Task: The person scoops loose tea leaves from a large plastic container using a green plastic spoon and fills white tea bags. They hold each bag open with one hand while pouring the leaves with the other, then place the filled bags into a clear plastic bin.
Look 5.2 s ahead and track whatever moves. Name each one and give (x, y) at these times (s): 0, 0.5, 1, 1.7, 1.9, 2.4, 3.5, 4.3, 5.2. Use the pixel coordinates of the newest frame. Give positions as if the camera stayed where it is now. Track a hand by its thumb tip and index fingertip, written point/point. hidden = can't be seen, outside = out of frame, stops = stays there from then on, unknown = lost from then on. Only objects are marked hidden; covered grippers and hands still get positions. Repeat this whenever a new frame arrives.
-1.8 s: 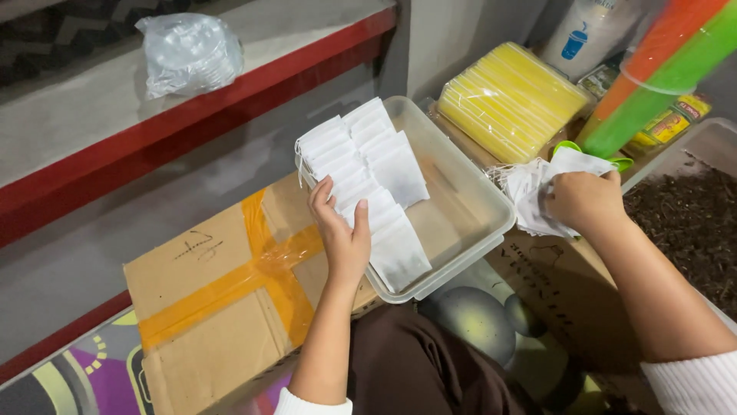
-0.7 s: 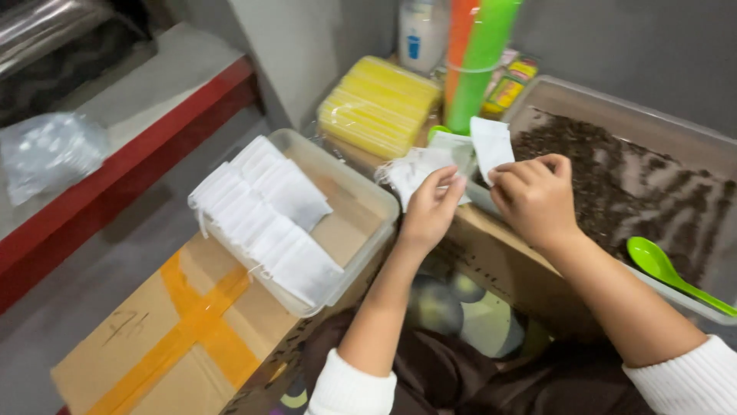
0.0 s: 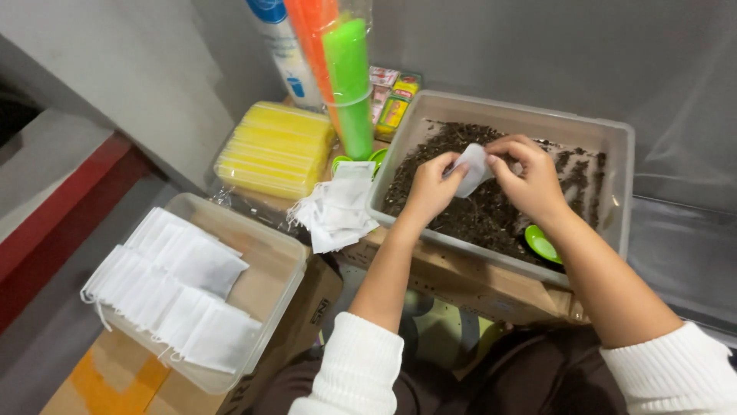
white drawstring tea bag: (471, 168) (471, 167) (473, 167) (467, 173) (468, 173) (451, 171) (453, 175) (461, 183) (462, 192)
green plastic spoon: (545, 246) (545, 246) (545, 246) (549, 246) (553, 248) (509, 165) (514, 177) (517, 170) (491, 180)
left hand: (466, 167)/(467, 161) (461, 174)/(465, 148) (459, 188)/(460, 137) (471, 184)/(462, 147) (470, 189)/(459, 147) (462, 186)/(442, 152) (460, 195)/(443, 151) (469, 206)/(455, 166) (470, 211)/(464, 164)
right hand: (489, 158)/(485, 153) (490, 170)/(486, 162) (478, 177)/(484, 162) (547, 255)/(586, 265) (580, 266)/(594, 273) (535, 169)/(527, 160) (530, 159)/(530, 165) (549, 142)/(537, 155) (499, 181)/(496, 178)

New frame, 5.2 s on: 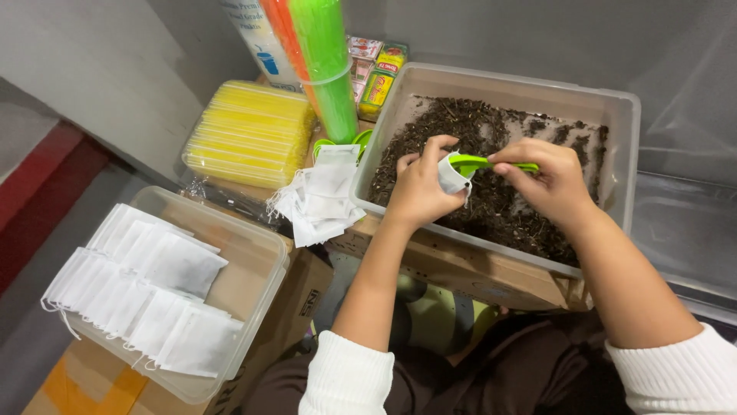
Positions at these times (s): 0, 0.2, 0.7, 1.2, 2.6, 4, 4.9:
white drawstring tea bag: (453, 175) (449, 172) (432, 159) (428, 162) (434, 161) (450, 170) (447, 176)
green plastic spoon: (484, 163) (478, 160) (511, 125) (505, 166) (508, 159) (501, 145) (483, 158)
left hand: (462, 196)/(454, 145) (458, 190)/(448, 139) (447, 173)/(418, 126) (444, 168)/(414, 130) (447, 176)/(422, 130) (465, 184)/(440, 126) (461, 189)/(435, 124)
right hand: (493, 163)/(489, 159) (491, 175)/(488, 167) (541, 155)/(533, 150) (512, 140)/(519, 142) (531, 123)/(527, 138) (540, 121)/(528, 134) (506, 155)/(502, 152)

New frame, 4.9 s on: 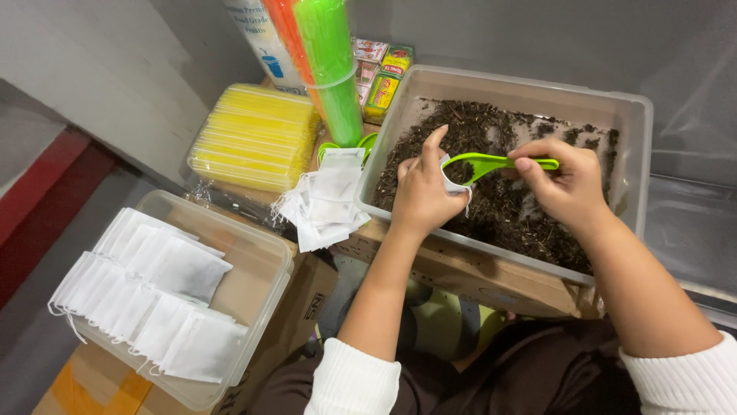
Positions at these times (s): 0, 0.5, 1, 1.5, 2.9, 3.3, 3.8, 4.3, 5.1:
green plastic spoon: (492, 164) (492, 151) (523, 142) (502, 168) (531, 158) (534, 156) (517, 154) (512, 157) (492, 149)
left hand: (468, 194)/(442, 129) (468, 183)/(439, 128) (465, 182)/(436, 132) (459, 186)/(435, 133) (462, 182)/(437, 133) (464, 184)/(441, 132) (476, 195)/(462, 134) (479, 193)/(462, 137) (469, 189)/(452, 137)
right hand: (515, 160)/(511, 158) (529, 161)/(520, 155) (545, 127)/(543, 132) (512, 160)/(512, 160) (557, 121)/(553, 136) (569, 114)/(561, 135) (553, 119)/(543, 134) (544, 123)/(527, 141) (533, 145)/(514, 142)

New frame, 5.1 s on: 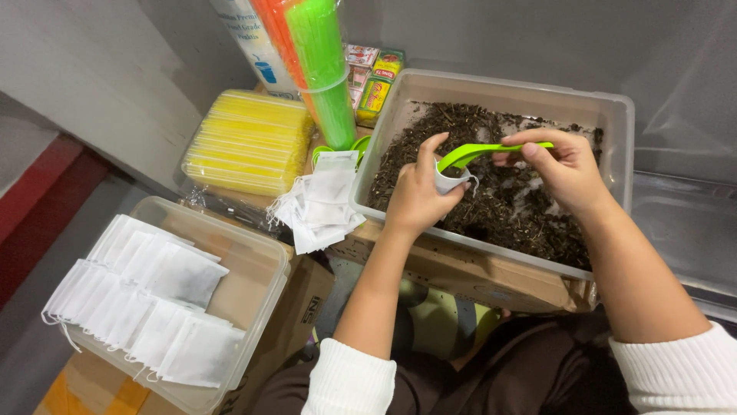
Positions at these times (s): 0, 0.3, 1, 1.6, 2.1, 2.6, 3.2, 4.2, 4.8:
white drawstring tea bag: (449, 179) (447, 177) (441, 188) (439, 192) (444, 195) (463, 193) (460, 202) (460, 202) (470, 186)
green plastic spoon: (481, 149) (485, 139) (526, 154) (469, 160) (502, 173) (517, 173) (577, 249) (606, 270) (606, 270)
left hand: (461, 188)/(443, 137) (462, 184)/(439, 140) (460, 165)/(433, 175) (456, 162)/(435, 173) (453, 171)/(439, 176) (454, 169)/(440, 177) (429, 167)/(442, 179) (462, 174)/(428, 189) (466, 193)/(440, 146)
right hand: (521, 144)/(503, 141) (532, 140)/(513, 134) (536, 139)/(540, 137) (480, 181)/(474, 172) (524, 200)/(507, 182) (524, 199)/(511, 181) (585, 265)/(601, 256) (479, 170)/(477, 164) (476, 166)/(476, 154)

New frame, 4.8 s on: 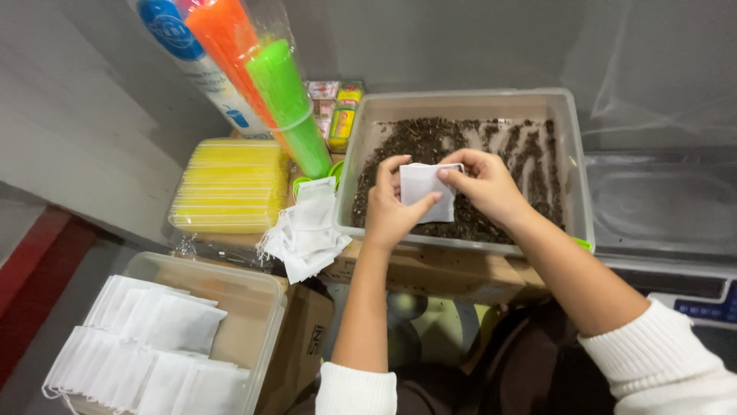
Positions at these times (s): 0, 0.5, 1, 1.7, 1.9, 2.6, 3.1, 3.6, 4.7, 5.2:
white drawstring tea bag: (428, 191) (425, 181) (432, 177) (406, 167) (356, 205) (193, 319) (205, 328) stops
white drawstring tea bag: (314, 202) (314, 202) (314, 202) (314, 202) (314, 202) (314, 202) (314, 202) (316, 200) (336, 219) (458, 161)
left hand: (435, 199)/(404, 160) (429, 197)/(400, 153) (422, 185)/(370, 148) (409, 196)/(381, 179) (377, 216)/(362, 203) (227, 407)/outside outside outside (317, 239)/(304, 225) (450, 159)/(440, 126)
right hand: (438, 173)/(437, 163) (435, 177)/(439, 166) (449, 168)/(450, 166) (425, 196)/(426, 172) (380, 243)/(371, 213) (223, 309)/(195, 285) (234, 269)/(225, 262) (333, 220)/(337, 226) (368, 246)/(363, 241) (480, 159)/(477, 131)

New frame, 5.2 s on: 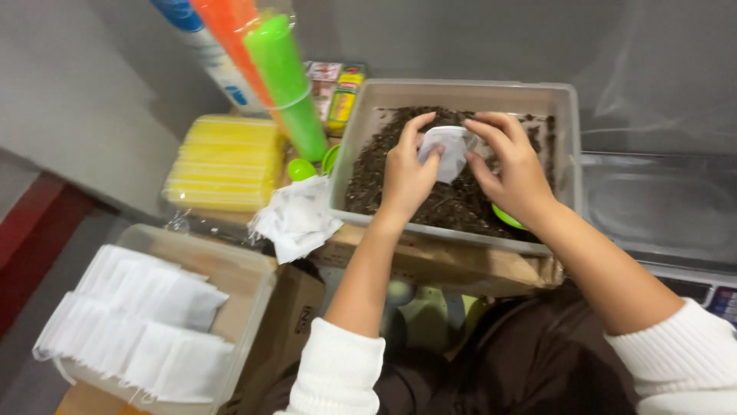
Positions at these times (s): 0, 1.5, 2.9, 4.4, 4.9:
green plastic spoon: (509, 217) (509, 217) (496, 144) (505, 144) (470, 152)
white drawstring tea bag: (447, 151) (465, 167) (436, 162) (449, 171) (449, 176)
left hand: (441, 150)/(433, 115) (462, 186)/(474, 131) (457, 175)/(423, 126) (465, 190)/(442, 129) (462, 189)/(444, 129)
right hand: (469, 151)/(467, 122) (460, 174)/(462, 164) (512, 133)/(509, 128) (561, 112)/(549, 118) (497, 125)/(489, 126)

